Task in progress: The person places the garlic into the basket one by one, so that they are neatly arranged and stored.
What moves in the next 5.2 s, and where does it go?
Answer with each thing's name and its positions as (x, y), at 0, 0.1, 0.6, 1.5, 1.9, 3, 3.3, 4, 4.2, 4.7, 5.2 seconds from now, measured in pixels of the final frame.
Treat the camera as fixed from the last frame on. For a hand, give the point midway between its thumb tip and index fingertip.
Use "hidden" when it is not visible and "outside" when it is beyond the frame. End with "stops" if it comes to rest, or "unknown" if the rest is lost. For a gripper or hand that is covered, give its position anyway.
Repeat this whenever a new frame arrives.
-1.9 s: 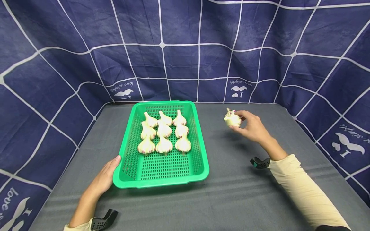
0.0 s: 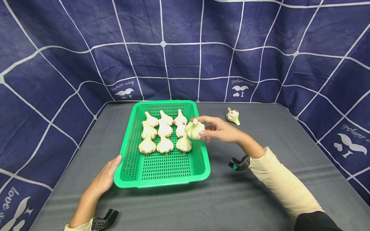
white garlic bulb: (195, 130) (193, 130) (186, 132) (167, 148) (153, 156) (146, 159) stops
right hand: (194, 128) (192, 130) (183, 136) (165, 149) (151, 159) (144, 161) (142, 161) (143, 156) (149, 151) (162, 140) (174, 138)

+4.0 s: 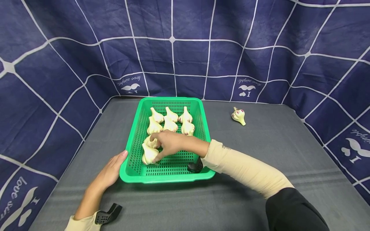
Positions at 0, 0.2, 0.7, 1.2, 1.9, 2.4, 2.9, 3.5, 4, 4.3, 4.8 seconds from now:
right hand: (149, 153) (154, 148) (169, 137) (180, 136) (200, 132) (217, 127) (235, 116) (243, 115) (241, 115) (240, 114) (238, 116)

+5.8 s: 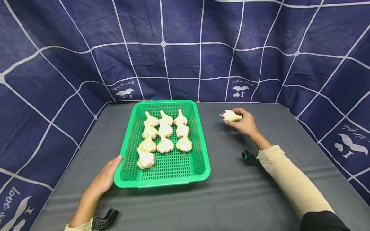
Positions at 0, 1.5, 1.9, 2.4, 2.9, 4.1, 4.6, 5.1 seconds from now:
white garlic bulb: (230, 116) (213, 117) (208, 118) (200, 121) (189, 124) (175, 141) (171, 151) (162, 156)
right hand: (229, 117) (211, 118) (206, 120) (194, 121) (184, 126) (173, 143) (169, 150) (164, 159)

